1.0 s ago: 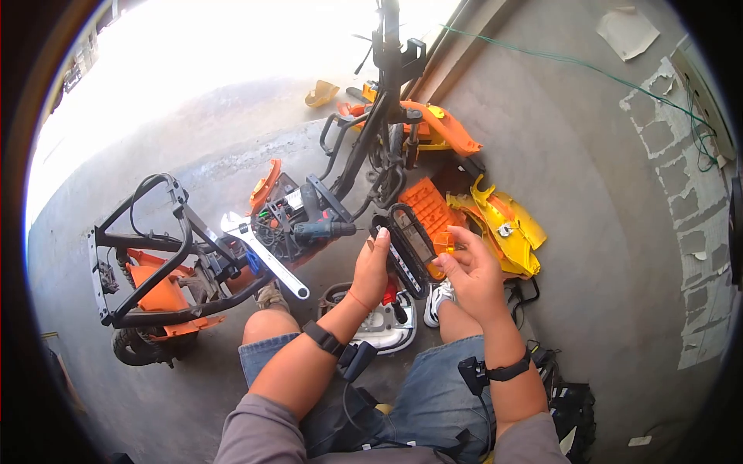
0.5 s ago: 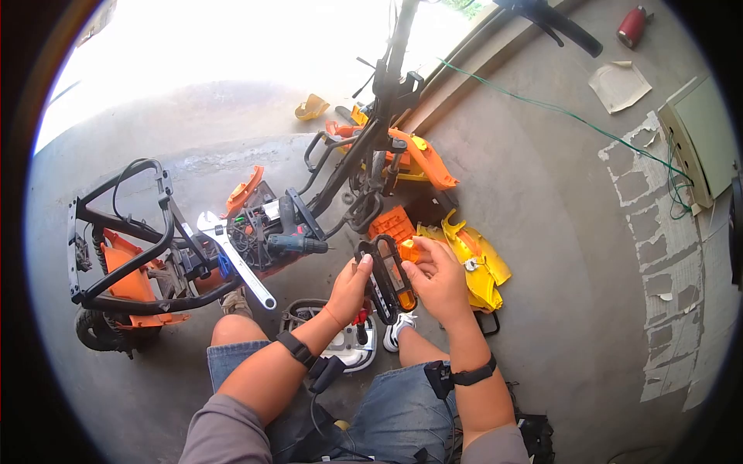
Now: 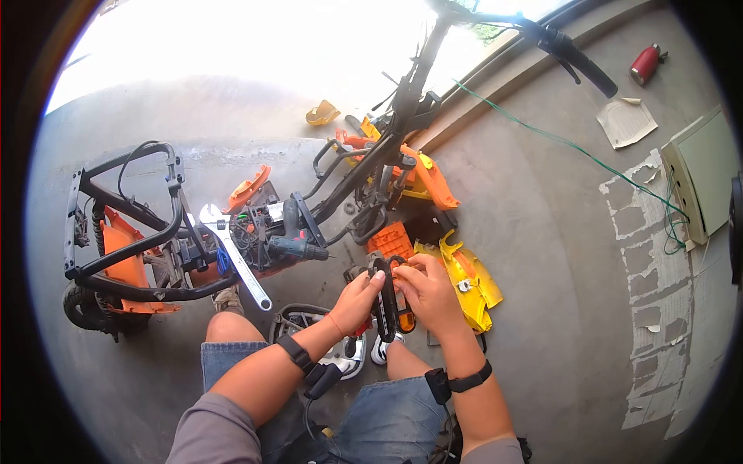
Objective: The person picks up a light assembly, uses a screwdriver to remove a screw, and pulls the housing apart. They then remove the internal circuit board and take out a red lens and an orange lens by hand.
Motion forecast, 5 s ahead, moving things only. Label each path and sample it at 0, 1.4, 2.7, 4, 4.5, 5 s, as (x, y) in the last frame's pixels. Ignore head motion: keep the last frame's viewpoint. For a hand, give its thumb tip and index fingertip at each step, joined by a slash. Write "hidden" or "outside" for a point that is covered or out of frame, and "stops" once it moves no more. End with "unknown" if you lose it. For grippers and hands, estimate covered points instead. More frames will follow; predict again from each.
black light assembly housing: (389, 297) (387, 308) (379, 271) (384, 290) stops
orange lens: (396, 268) (395, 285) (379, 248) (388, 268) stops
red lens: (363, 327) (363, 327) (419, 295) (398, 283) (395, 286) (393, 286)
left hand: (378, 272)/(386, 283) (380, 285)/(383, 292) (368, 260)/(367, 263) (373, 274)/(378, 276) (380, 275)/(381, 276) (371, 271)/(371, 277)
right hand: (404, 285)/(402, 268) (408, 286)/(404, 276) (404, 309)/(419, 295) (398, 293)/(387, 289) (392, 293)/(383, 292) (399, 288)/(385, 286)

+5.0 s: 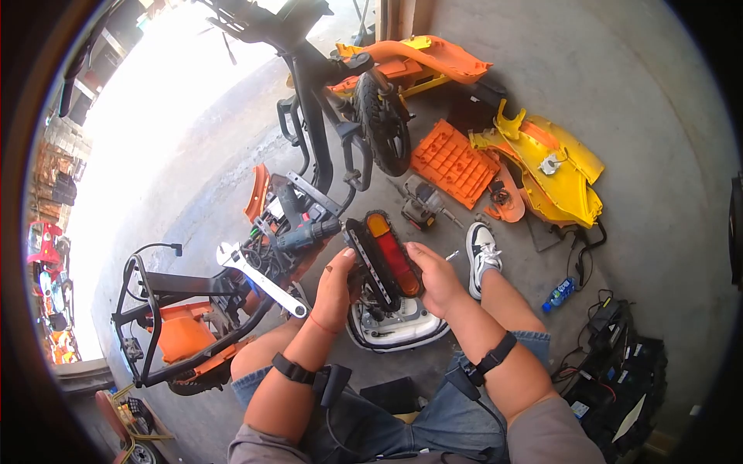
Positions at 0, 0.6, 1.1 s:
left hand: (345, 248)/(363, 248) (375, 271)/(365, 242) (381, 277)/(359, 239)
right hand: (412, 243)/(393, 246) (406, 248)/(383, 244) (396, 251)/(378, 239)

